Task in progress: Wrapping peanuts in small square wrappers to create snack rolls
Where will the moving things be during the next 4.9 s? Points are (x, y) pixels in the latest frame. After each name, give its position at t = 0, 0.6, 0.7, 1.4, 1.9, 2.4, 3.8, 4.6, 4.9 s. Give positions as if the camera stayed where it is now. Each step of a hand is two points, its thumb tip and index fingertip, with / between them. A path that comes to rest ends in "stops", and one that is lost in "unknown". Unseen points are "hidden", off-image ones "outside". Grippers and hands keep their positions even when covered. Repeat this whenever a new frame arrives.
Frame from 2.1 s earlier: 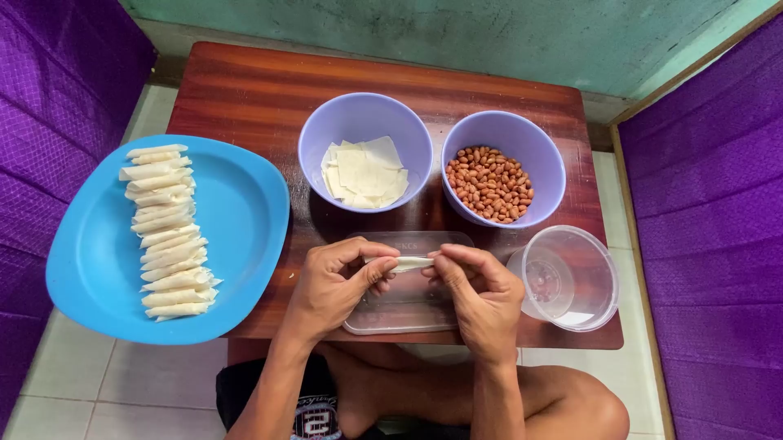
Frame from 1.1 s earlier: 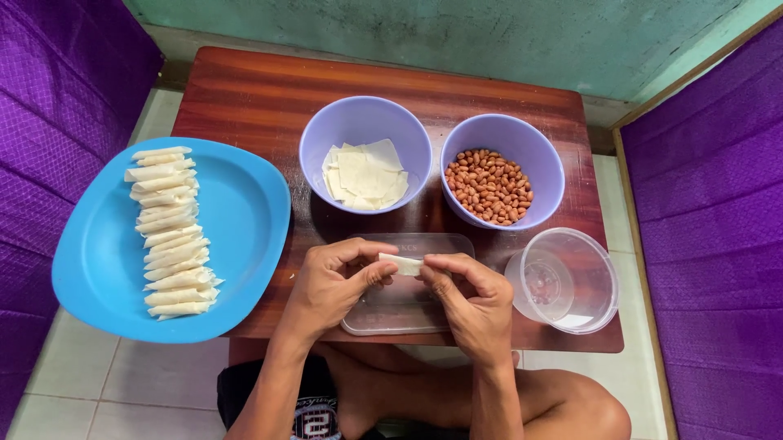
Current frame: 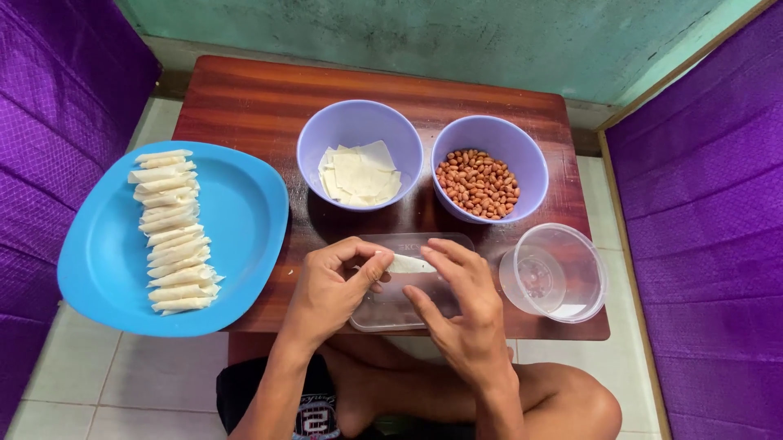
left hand: (390, 263)/(394, 261) (400, 292)/(411, 276) (392, 302)/(407, 285) (413, 294)/(418, 289) (407, 295)/(415, 286) (404, 289)/(405, 272) (446, 191)/(448, 191) (431, 171)/(433, 171) (435, 172)/(435, 175)
right hand: (407, 295)/(424, 252) (425, 288)/(423, 269) (435, 298)/(422, 280) (397, 304)/(399, 300) (404, 297)/(402, 299) (405, 295)/(409, 277) (471, 229)/(458, 218) (492, 168)/(483, 163) (463, 184)/(462, 173)

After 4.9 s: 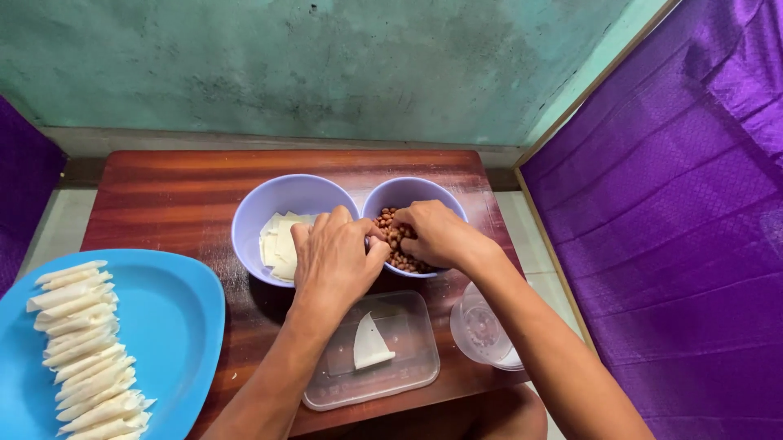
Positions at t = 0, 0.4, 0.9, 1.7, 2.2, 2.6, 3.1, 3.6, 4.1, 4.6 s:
small white pastry wrapper roll: (371, 346) (371, 346) (371, 346) (371, 346) (371, 346) (371, 346) (370, 340) (383, 332) (381, 340) (379, 325)
left hand: (373, 242)/(374, 242) (373, 241)/(374, 245) (376, 241)/(377, 246) (376, 239)/(377, 246) (374, 239)/(376, 239) (397, 231)/(388, 224) (376, 378)/(372, 355) (372, 374)/(374, 364) (373, 373)/(380, 366) (372, 356)/(380, 341)
right hand: (405, 245)/(401, 233) (420, 214)/(415, 224) (406, 254)/(396, 236) (411, 243)/(409, 240) (420, 228)/(415, 228) (394, 328)/(377, 338) (385, 354)/(376, 351) (388, 343)/(380, 341) (394, 336)/(384, 334) (387, 342)/(383, 334)

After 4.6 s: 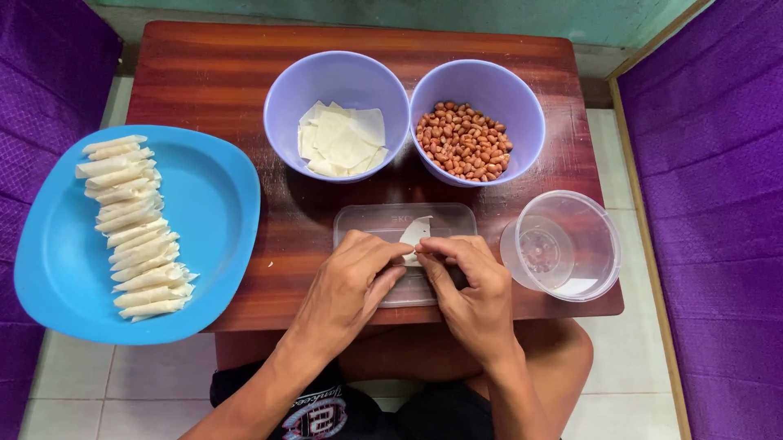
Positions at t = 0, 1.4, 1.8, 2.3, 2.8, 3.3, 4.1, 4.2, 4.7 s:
left hand: (404, 267)/(415, 253) (402, 264)/(401, 257) (401, 267)/(405, 258) (404, 260)/(401, 261) (403, 260)/(400, 262) (405, 263)/(402, 262) (406, 266)/(404, 255) (404, 261)/(401, 260) (401, 260)/(400, 252)
right hand: (422, 255)/(418, 245) (414, 272)/(408, 256) (413, 268)/(411, 256) (410, 258)/(408, 256) (408, 261)/(409, 258) (410, 262)/(412, 260) (416, 254)/(414, 257) stops

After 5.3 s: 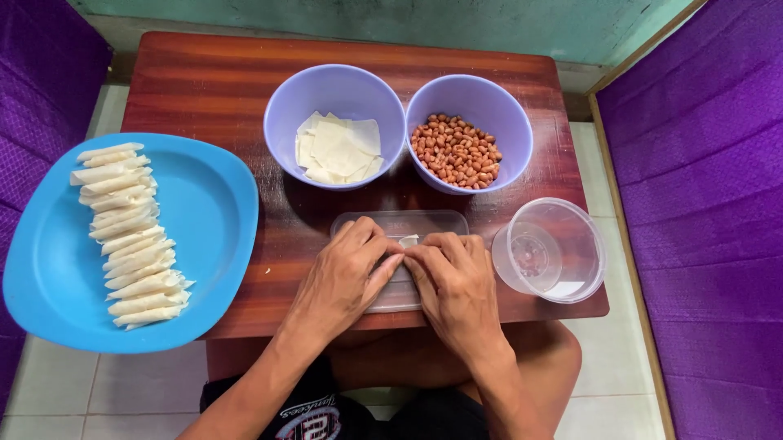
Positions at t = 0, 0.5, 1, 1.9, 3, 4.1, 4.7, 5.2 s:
small white pastry wrapper roll: (409, 242) hidden hidden hidden hidden (395, 233) stops
left hand: (399, 257)/(396, 257) (398, 296)/(405, 286) (389, 293)/(394, 284) (386, 292)/(387, 283) (390, 290)/(390, 284) (384, 249)/(391, 234) (386, 255)/(384, 249) (385, 253)/(386, 244)
right hand: (405, 254)/(406, 255) (372, 311)/(385, 310) (376, 318)/(385, 310) (378, 318)/(383, 316) (379, 321)/(386, 319) (399, 253)/(392, 242) stops

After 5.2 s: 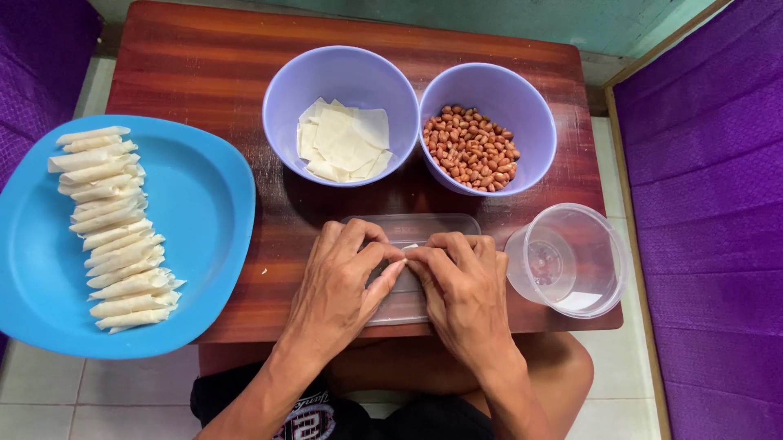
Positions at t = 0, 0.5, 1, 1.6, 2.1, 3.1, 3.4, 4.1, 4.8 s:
small white pastry wrapper roll: (407, 249) (401, 258) (414, 260) (407, 242) (400, 253) (398, 267) (426, 263) (410, 259) (120, 294)
left hand: (397, 268)/(397, 258) (405, 268)/(404, 256) (416, 258)/(426, 246) (406, 251)/(398, 250) (409, 273)/(386, 267) (411, 282)/(414, 268) (414, 283)/(415, 263) (394, 264)/(391, 253) (123, 308)/(110, 298)
right hand: (414, 265)/(409, 253) (408, 256)/(410, 261) (421, 254)/(415, 277) (408, 263)/(404, 245) (397, 286)/(393, 255) (407, 282)/(394, 274) (423, 269)/(409, 263) (413, 270)/(402, 262) (181, 294)/(151, 281)

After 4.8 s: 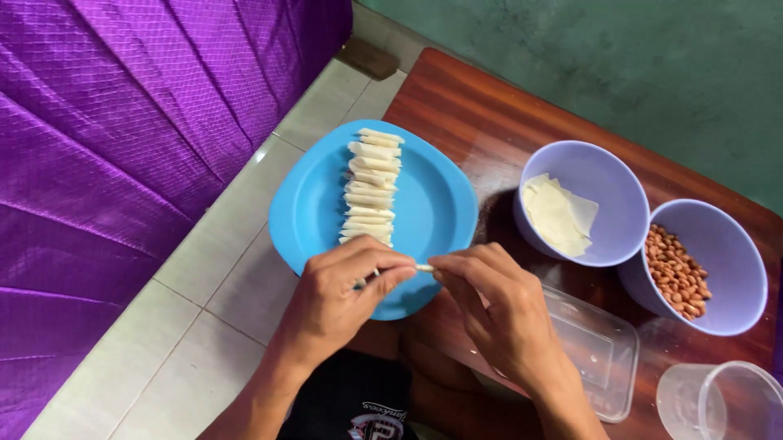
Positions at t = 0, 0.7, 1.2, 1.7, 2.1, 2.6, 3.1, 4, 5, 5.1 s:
small white pastry wrapper roll: (414, 268) (367, 196) (377, 194) hidden hidden hidden hidden hidden hidden hidden
left hand: (409, 278)/(408, 268) (354, 202)/(365, 194) (366, 200)/(377, 192) (613, 297)/(637, 292) (669, 278)/(686, 278) (631, 249)/(649, 247) (627, 246)/(646, 245) (654, 253)/(669, 252) (567, 168)/(601, 159) (560, 178)/(597, 167)
right hand: (442, 287)/(431, 267) (380, 195)/(382, 201) (401, 208)/(399, 207) (629, 302)/(632, 285) (678, 311)/(673, 296) (639, 278)/(635, 263) (698, 277)/(680, 273) (695, 273)/(699, 262) (593, 218)/(591, 223) (591, 233)/(587, 237)

